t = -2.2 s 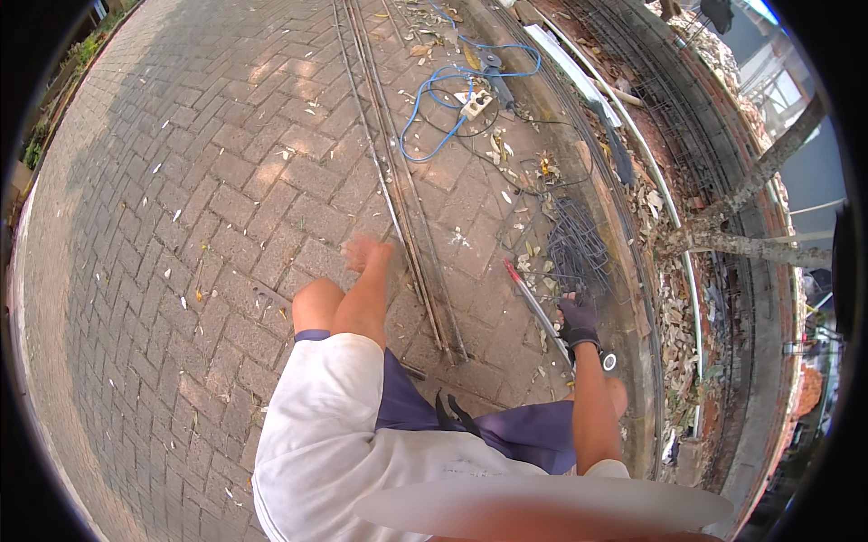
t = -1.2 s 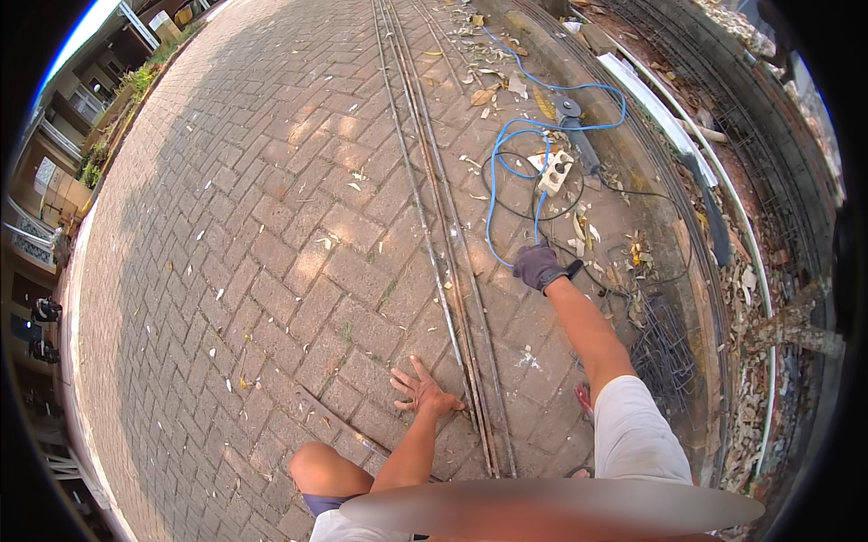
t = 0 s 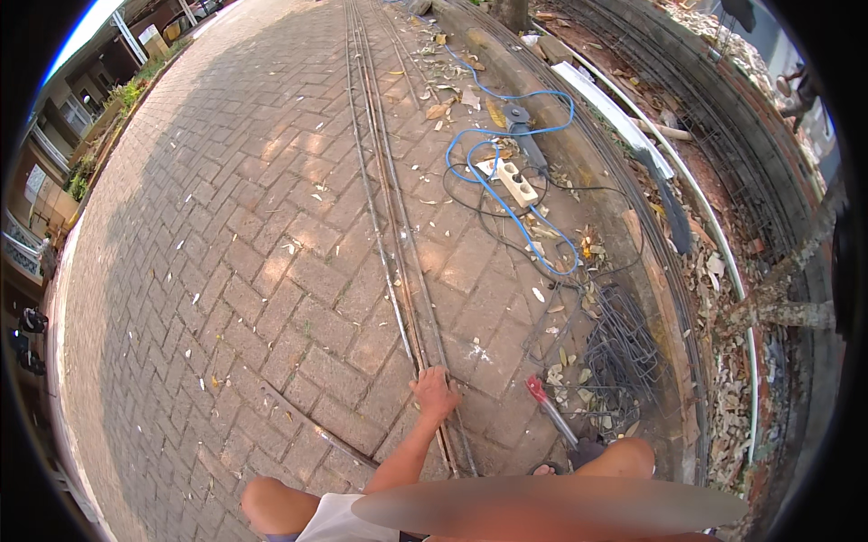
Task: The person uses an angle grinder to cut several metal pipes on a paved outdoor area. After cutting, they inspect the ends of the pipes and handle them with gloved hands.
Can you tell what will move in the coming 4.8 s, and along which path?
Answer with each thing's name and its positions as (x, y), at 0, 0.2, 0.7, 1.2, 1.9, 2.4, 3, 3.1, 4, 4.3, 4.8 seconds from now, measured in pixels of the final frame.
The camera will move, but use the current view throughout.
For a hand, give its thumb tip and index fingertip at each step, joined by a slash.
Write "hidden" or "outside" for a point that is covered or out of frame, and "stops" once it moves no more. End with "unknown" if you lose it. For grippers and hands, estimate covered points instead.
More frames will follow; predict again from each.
metal rebar bending tool with red head: (564, 428) (570, 429) (626, 451) (563, 331) (382, 94) hidden hidden hidden hidden outside outside
left hand: (454, 383)/(445, 372) (432, 388)/(429, 378) (268, 517)/(264, 507) outside (132, 243)/(140, 247) (182, 77)/(185, 84) (212, 29)/(214, 39) (208, 37)/(209, 47) outside outside (346, 2)/(348, 4)
right hand: (581, 451)/(587, 443) (584, 450)/(591, 444) (635, 479)/(646, 462) (551, 528)/(568, 510) (375, 115)/(393, 129) (322, 39)/(331, 49) (331, 15)/(337, 21) (335, 6)/(342, 11) outside outside outside

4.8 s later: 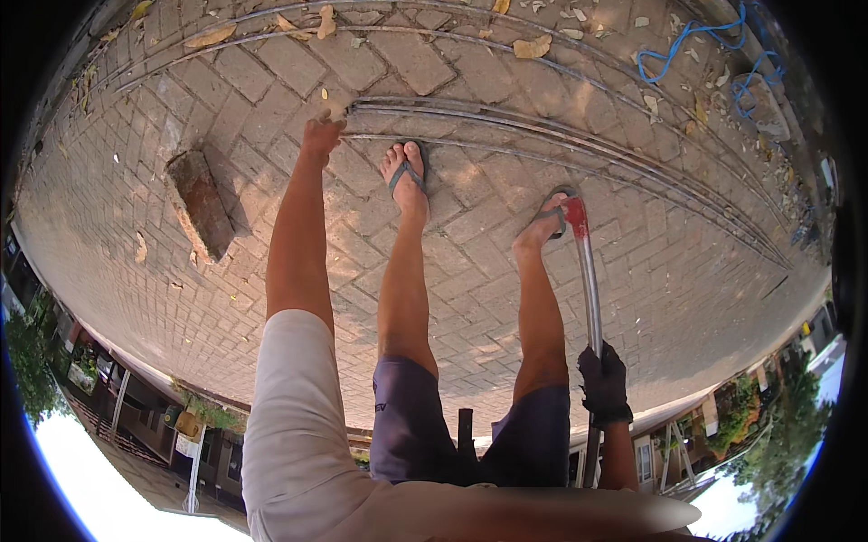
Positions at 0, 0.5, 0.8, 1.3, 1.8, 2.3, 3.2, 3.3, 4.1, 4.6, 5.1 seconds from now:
metal rebar bending tool with red head: (593, 312) (523, 321) (512, 273) (509, 210) (517, 210) stops
long steel rod with hooked end: (610, 176) (610, 176) (610, 176) (568, 165) (556, 160) (555, 160) (548, 155) (550, 155) (555, 161) (561, 163) (601, 172)
left hand: (344, 121)/(330, 112) (348, 127)/(338, 115) (348, 123)/(346, 109) (362, 120)/(349, 119) (366, 130)/(366, 128) (355, 142)/(356, 134) (354, 142)/(355, 135) (353, 135)/(355, 132) (355, 141)/(354, 134) (340, 136)/(346, 125) (340, 136)/(335, 111)
right hand: (586, 354)/(584, 353) (525, 357)/(534, 356) (513, 303)/(522, 304) (522, 223)/(526, 216) (381, 139)/(389, 129) (375, 132)/(373, 131) (373, 143)/(377, 137) (384, 141)/(389, 143) (360, 135)/(365, 125) (338, 145)/(345, 141) (396, 156)/(403, 157)

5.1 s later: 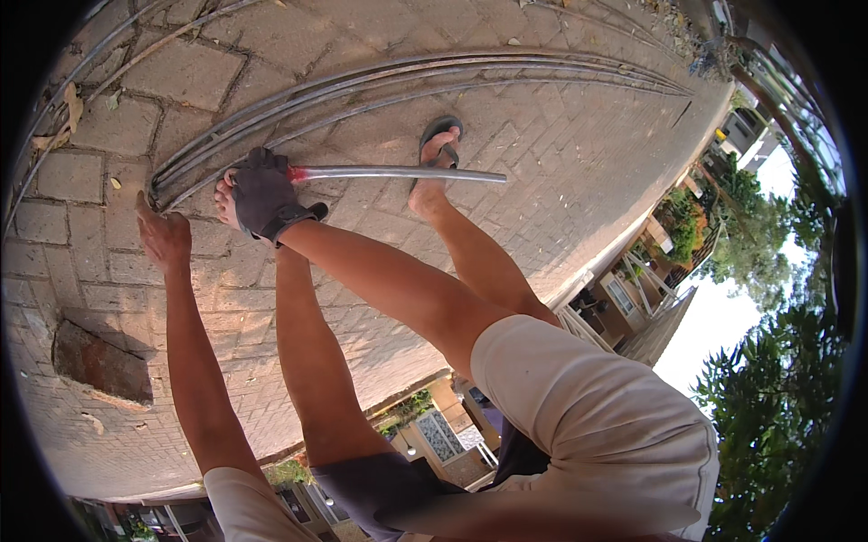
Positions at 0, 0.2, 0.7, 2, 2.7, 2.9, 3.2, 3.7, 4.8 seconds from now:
metal rebar bending tool with red head: (396, 171) (396, 171) (397, 182) (411, 200) (519, 257) (536, 254) (535, 232) (543, 232) (606, 149)
left hand: (160, 212)/(139, 188) (157, 214)/(148, 191) (159, 213)/(156, 206) (130, 268)/(128, 268) (246, 358)/(242, 362) (271, 304)/(267, 318) (327, 76)/(320, 58) (329, 69)/(321, 65) (352, 62)/(327, 68)
right hand: (228, 193)/(236, 187) (324, 161)/(345, 146) (365, 186)/(382, 186) (378, 199)/(401, 208) (509, 265)/(502, 270) (524, 248)/(517, 252) (527, 254)/(519, 259) (548, 277)/(548, 283) (615, 196)/(612, 205)

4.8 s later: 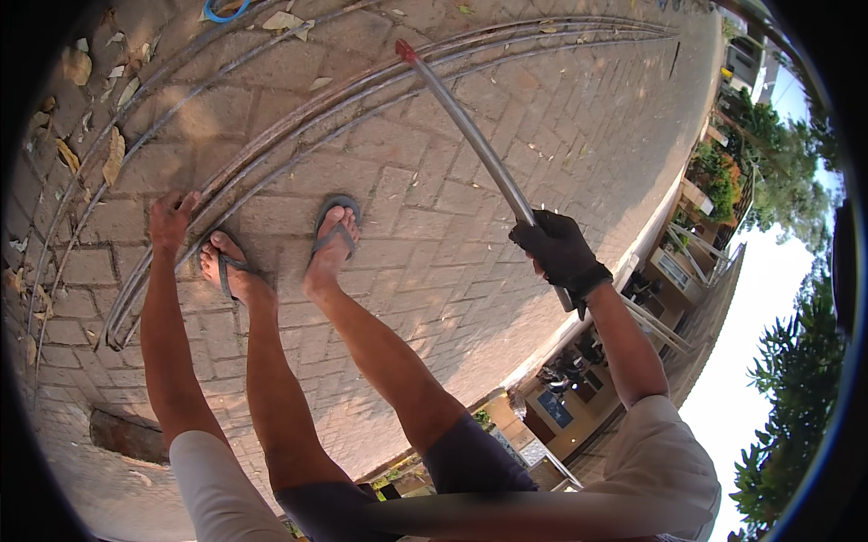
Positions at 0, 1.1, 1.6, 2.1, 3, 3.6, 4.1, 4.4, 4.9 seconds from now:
metal rebar bending tool with red head: (492, 163) (496, 176) (462, 259) (474, 319) (506, 353) (574, 331) (663, 195) (661, 143) (647, 139)
long steel rod with hooked end: (414, 93) (414, 93) (414, 93) (414, 93) (414, 93) (414, 93) (414, 93) (414, 93) (452, 43)
left hand: (192, 191)/(181, 204) (175, 196)/(170, 199) (185, 266)/(171, 250) (228, 392)/(232, 399) (407, 408)/(403, 406) (617, 161)/(608, 164) (642, 88)/(639, 90) (576, 71)/(567, 61) (552, 43)/(546, 31)
right hand: (522, 233)/(526, 243) (528, 258)/(526, 266) (496, 350)/(500, 352) (478, 360)/(476, 366) (504, 374)/(498, 372) (573, 339)/(567, 344) (663, 205)/(660, 211) (669, 167)/(666, 170) (666, 167)/(666, 173)

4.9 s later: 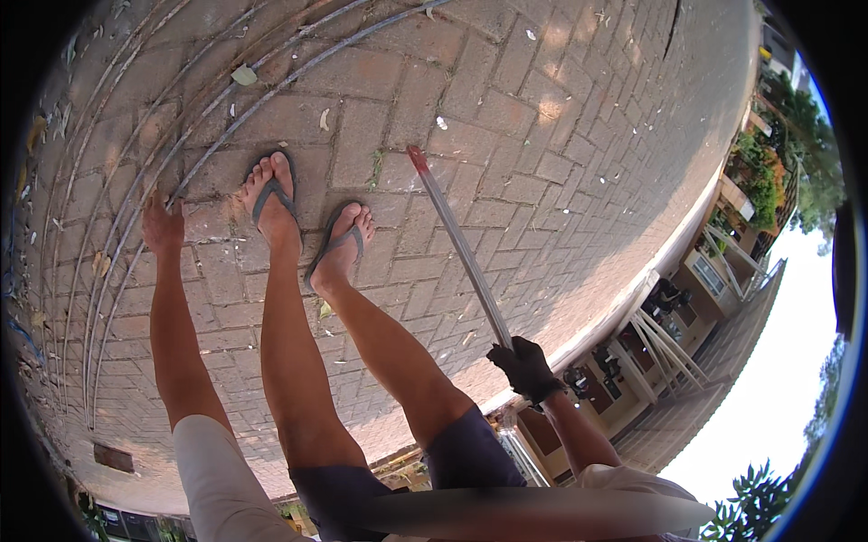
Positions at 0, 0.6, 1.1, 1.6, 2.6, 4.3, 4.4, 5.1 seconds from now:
metal rebar bending tool with red head: (473, 271) (559, 156) (599, 117) (634, 94) (614, 84) (607, 96) (611, 112) (540, 351)
long steel rod with hooked end: (210, 152) (220, 160) (222, 162) (228, 161) (228, 166) (235, 173) outside outside
left hand: (175, 198)/(157, 190) (175, 212)/(168, 212) (181, 211)/(160, 227) (186, 210)/(168, 223) (189, 216)/(174, 232) (208, 224)/(195, 215) (199, 239)/(190, 224) (186, 278)/(187, 263)
right hand: (494, 354)/(499, 360) (572, 282)/(571, 276) (628, 195)/(632, 214) (660, 140)/(656, 153) (643, 138)/(648, 156) (651, 157)/(649, 165) (633, 174)/(632, 171) (537, 369)/(530, 370)

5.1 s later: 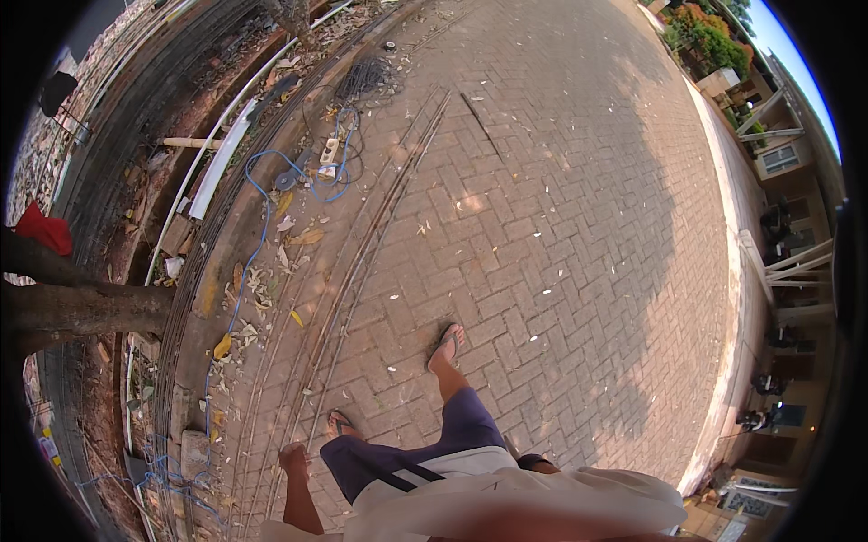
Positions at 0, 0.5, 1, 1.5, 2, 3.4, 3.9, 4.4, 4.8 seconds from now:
metal rebar bending tool with red head: (513, 449) (570, 295) (578, 121) (527, 93) (519, 111) (511, 96) stops
long steel rod with hooked end: (384, 191) (384, 191) (384, 191) (384, 191) (384, 191) (368, 201) (365, 209) (383, 174) (381, 173)
left hand: (299, 445)/(300, 443) (485, 259)/(482, 259) (520, 139)/(515, 147) (516, 85)/(517, 86) (509, 109)/(510, 109) (522, 93)/(512, 101) stops
right hand: (513, 461)/(516, 463) (570, 313)/(578, 320) (591, 135)/(596, 142) (569, 64)/(566, 66) (531, 39)/(533, 40) (431, 100)/(423, 100) stops

